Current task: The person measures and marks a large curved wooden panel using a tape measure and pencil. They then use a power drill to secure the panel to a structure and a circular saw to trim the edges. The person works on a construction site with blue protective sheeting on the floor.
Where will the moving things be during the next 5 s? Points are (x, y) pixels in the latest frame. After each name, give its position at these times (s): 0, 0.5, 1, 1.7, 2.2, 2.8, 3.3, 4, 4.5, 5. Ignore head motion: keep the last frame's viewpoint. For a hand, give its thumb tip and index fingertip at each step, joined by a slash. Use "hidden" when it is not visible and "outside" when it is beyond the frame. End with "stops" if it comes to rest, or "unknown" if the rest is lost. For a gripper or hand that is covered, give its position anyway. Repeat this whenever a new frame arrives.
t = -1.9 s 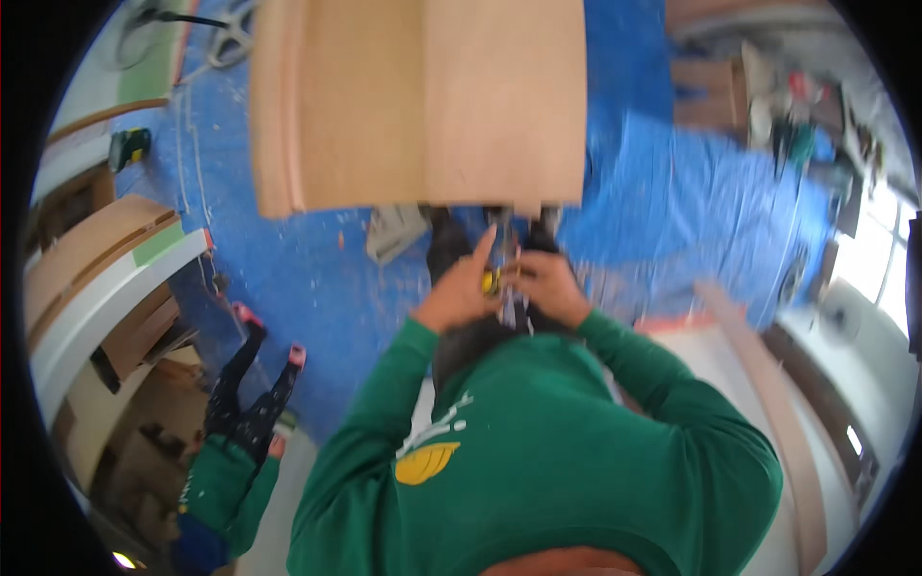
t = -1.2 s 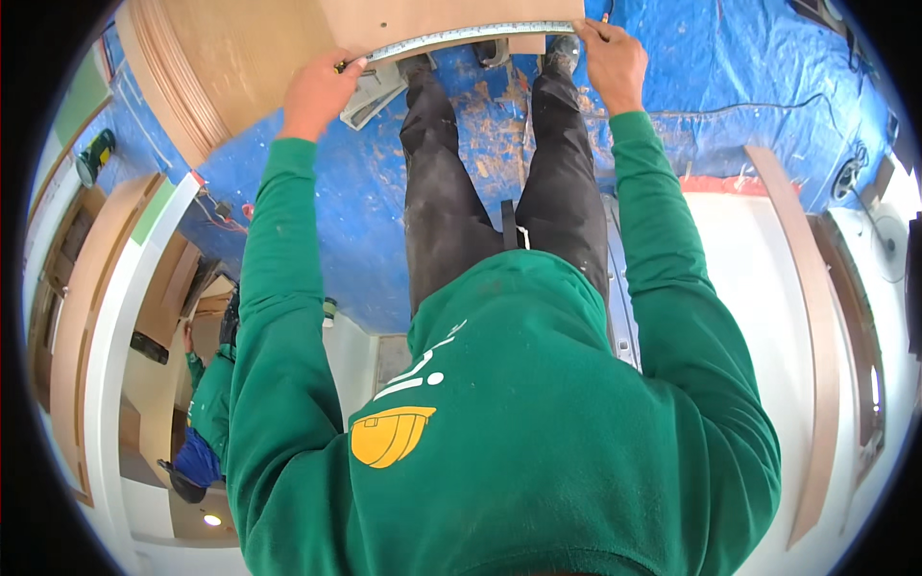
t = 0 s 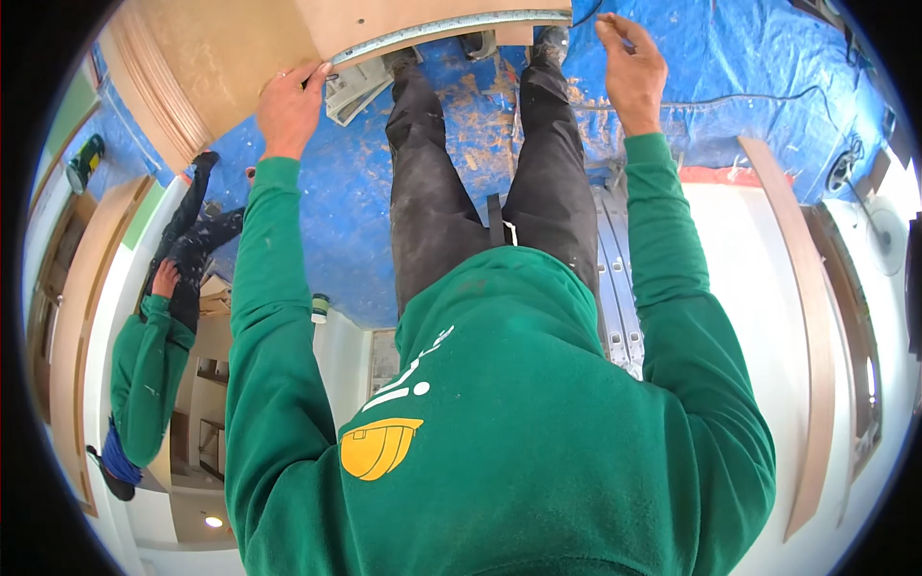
yellow tape measure: (320, 71) (327, 69) (327, 69) (329, 69) (328, 67) (329, 66) (330, 63) (477, 82) (690, 21) hidden
yellow pencil: (624, 42) (543, 25) (536, 31) (535, 29) (533, 29) (534, 30) hidden hidden hidden hidden
left hand: (326, 67)/(318, 66) (324, 72)/(314, 66) (323, 74)/(313, 67) (322, 72)/(313, 66) (322, 72)/(313, 66) (323, 73)/(315, 68) (324, 68)/(314, 63) (482, 88)/(466, 83) (654, 21)/(618, 17) unknown
right hand: (605, 31)/(612, 15) (535, 27)/(537, 14) (521, 34)/(530, 26) (520, 31)/(528, 25) (531, 28)/(534, 21) (528, 29)/(535, 24) (521, 38)/(526, 34) (621, 213)/(617, 217) unknown

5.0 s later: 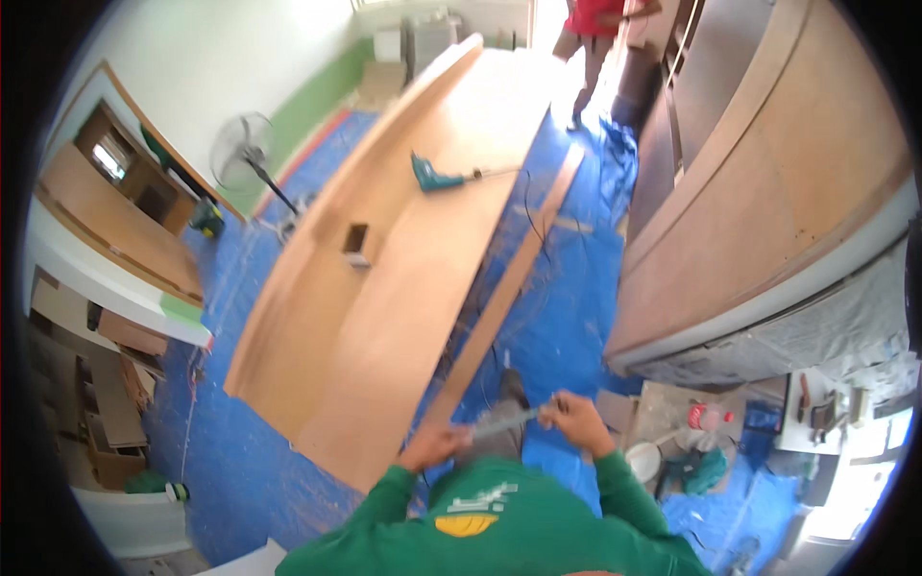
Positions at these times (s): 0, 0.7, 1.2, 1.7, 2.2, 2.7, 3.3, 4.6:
yellow tape measure: (473, 431) (513, 236) (543, 167) (564, 106) (538, 89) (546, 74) (543, 64) (545, 60)
yellow pencil: (559, 406) hidden hidden (604, 91) (580, 87) (582, 76) (574, 72) (562, 66)
left hand: (465, 438)/(465, 422) (514, 233)/(512, 243) (547, 165)/(546, 175) (561, 114)/(557, 122) (538, 86)/(536, 91) (546, 72)/(545, 73) (543, 60)/(543, 62) (544, 59)/(544, 60)
right hand: (543, 397)/(548, 399) (635, 213)/(628, 222) (591, 4)/(585, 1) (599, 89)/(598, 91) (574, 87)/(574, 90) (576, 75)/(577, 78) (568, 70)/(569, 73) (558, 65)/(560, 66)

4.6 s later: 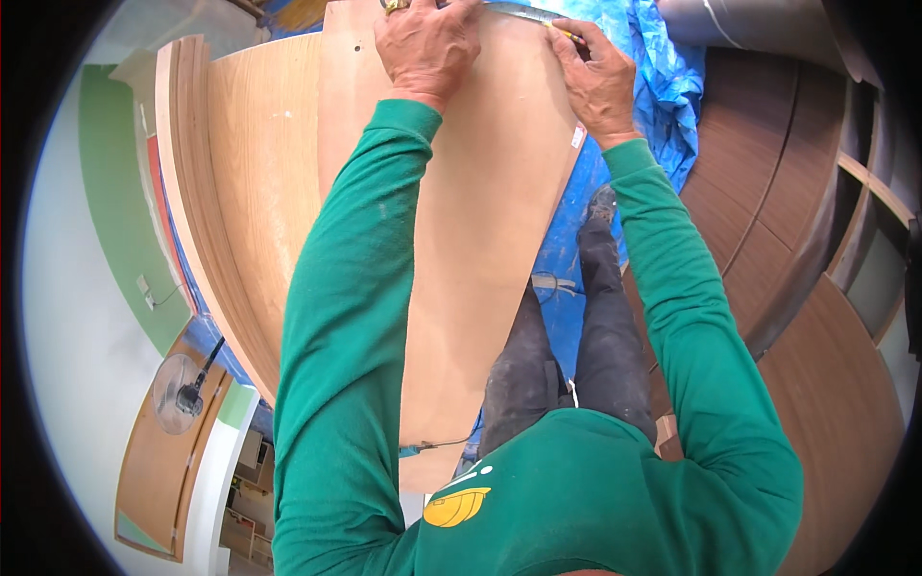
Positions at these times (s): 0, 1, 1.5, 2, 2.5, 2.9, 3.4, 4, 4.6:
yellow tape measure: (483, 6) (497, 9) (495, 9) (487, 6) (487, 7) (472, 102) (325, 317) (314, 343) (314, 343)
yellow pencil: (573, 37) (562, 34) (561, 35) (557, 33) (558, 32) (614, 224) (448, 224) (298, 236) (292, 238)
left hand: (476, 5)/(475, 0) (475, 7)/(475, 2) (475, 6)/(472, 4) (477, 6)/(474, 4) (484, 11)/(474, 4) (498, 104)/(485, 93) (326, 307)/(311, 314) (476, 387)/(452, 395) (612, 382)/(611, 378)
right hand: (552, 33)/(559, 27) (545, 33)/(553, 21) (546, 35)/(555, 25) (545, 35)/(553, 28) (548, 36)/(555, 26) (602, 213)/(602, 203) (495, 227)/(479, 218) (342, 220)/(304, 205) (578, 242)/(564, 213)

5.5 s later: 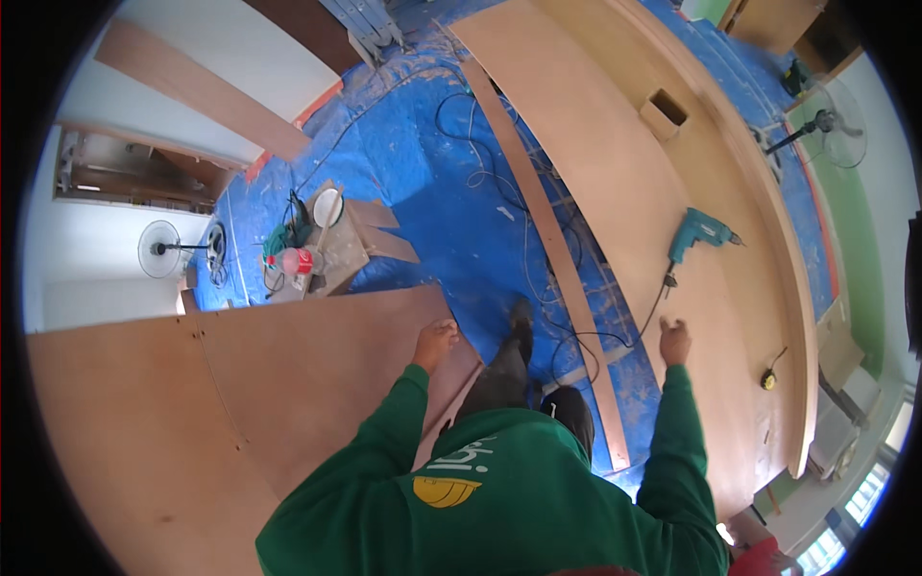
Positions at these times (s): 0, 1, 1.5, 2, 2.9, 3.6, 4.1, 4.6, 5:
teal corded power drill: (697, 232) (710, 239) (566, 327) (497, 272) (428, 146) (401, 126) (402, 125) (412, 157) (404, 191)
long narrow plywood strip: (552, 245) (552, 245) (552, 245) (552, 245) (552, 245) (524, 213) (494, 180) (473, 127) (468, 94)
left hand: (452, 329)/(455, 325) (421, 272)/(422, 277) outside outside (406, 50)/(405, 51) (479, 60)/(478, 64) (433, 60)/(434, 63) (407, 18)/(410, 21) outside
right hand: (661, 318)/(676, 322) (688, 252)/(707, 258) (545, 348)/(552, 361) (467, 288)/(472, 289) (413, 137)/(413, 160) (379, 115)/(387, 136) (388, 122)/(387, 144) (401, 153)/(400, 175) (397, 187)/(391, 201)

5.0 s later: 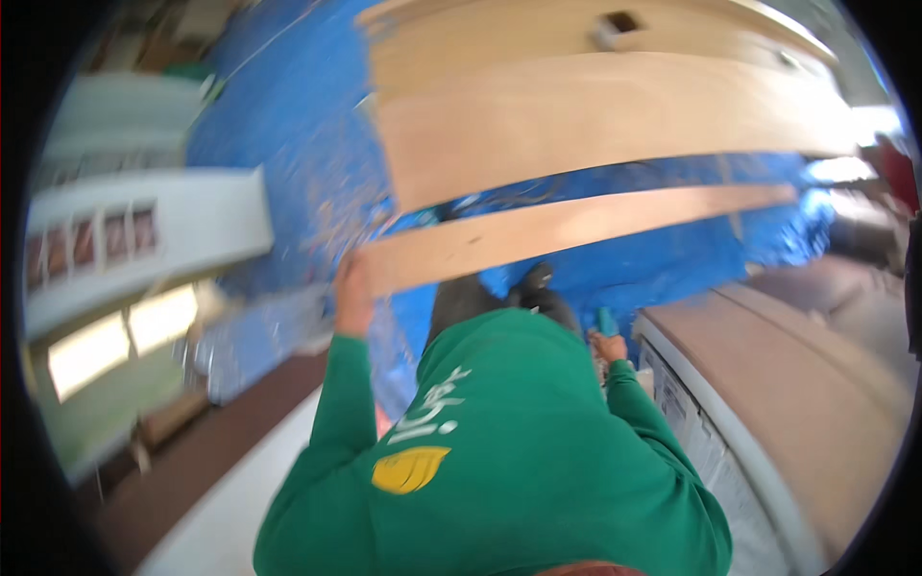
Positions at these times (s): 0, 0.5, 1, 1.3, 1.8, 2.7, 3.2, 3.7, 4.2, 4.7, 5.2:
teal corded power drill: (606, 324) (582, 316) (600, 330) (618, 326) (602, 306) (547, 267) (511, 214) (503, 241) (508, 242) (534, 205) (552, 142)
long narrow plywood strip: (576, 223) (687, 242) (502, 258) (481, 249) (497, 122) (546, 95) (522, 109) (523, 111) (544, 117) (559, 100) (540, 111)
left hand: (357, 261)/(364, 254) (352, 229)/(364, 223) (362, 251)/(375, 263) (362, 252)/(376, 263) (371, 149)/(380, 155) (407, 168)/(408, 170) (415, 172)/(406, 180) (417, 166)/(406, 177) (423, 171)/(413, 181) (417, 171)/(406, 180) (391, 200)/(392, 213)
right hand: (587, 332)/(596, 341) (570, 320)/(580, 330) (587, 344)/(595, 355) (605, 341)/(614, 351) (582, 321)/(603, 327) (517, 289)/(531, 298) (488, 248)/(509, 254) (479, 271)/(505, 274) (482, 271)/(506, 273) (517, 249)/(556, 222) (549, 173)/(567, 171)

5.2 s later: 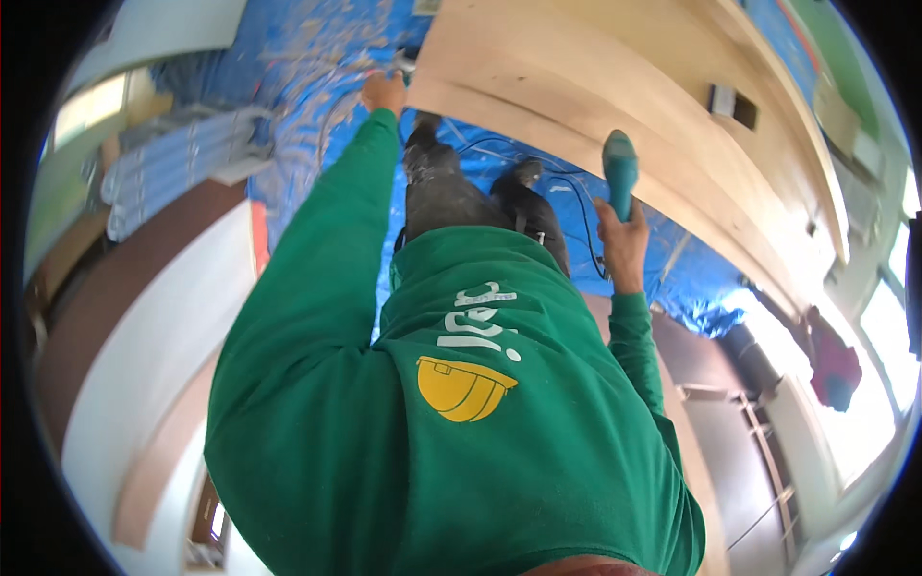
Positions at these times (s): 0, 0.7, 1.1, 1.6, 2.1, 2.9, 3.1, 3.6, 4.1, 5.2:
teal corded power drill: (619, 170) (629, 123) (614, 103) (611, 106) (613, 110) (614, 110) (616, 119) (597, 124) (595, 121) (565, 108)
long narrow plywood strip: (634, 137) (581, 114) (570, 103) (557, 104) (563, 105) (564, 103) (567, 103) (551, 101) (529, 87) (629, 128)
left hand: (399, 74)/(389, 85) (478, 68)/(476, 78) (478, 73)/(479, 79) (474, 72)/(479, 79) (475, 73)/(478, 77) (474, 74)/(477, 78) (472, 73)/(473, 80) (478, 71)/(477, 79) (439, 48)/(425, 63) (435, 29)/(433, 57)
right hand: (597, 198)/(609, 200) (625, 159)/(619, 148) (605, 133)/(607, 132) (606, 130)/(608, 131) (606, 131)/(608, 132) (609, 135)/(611, 136) (610, 144)/(612, 149) (596, 153)/(603, 163) (592, 144)/(615, 132) (561, 128)/(586, 109)

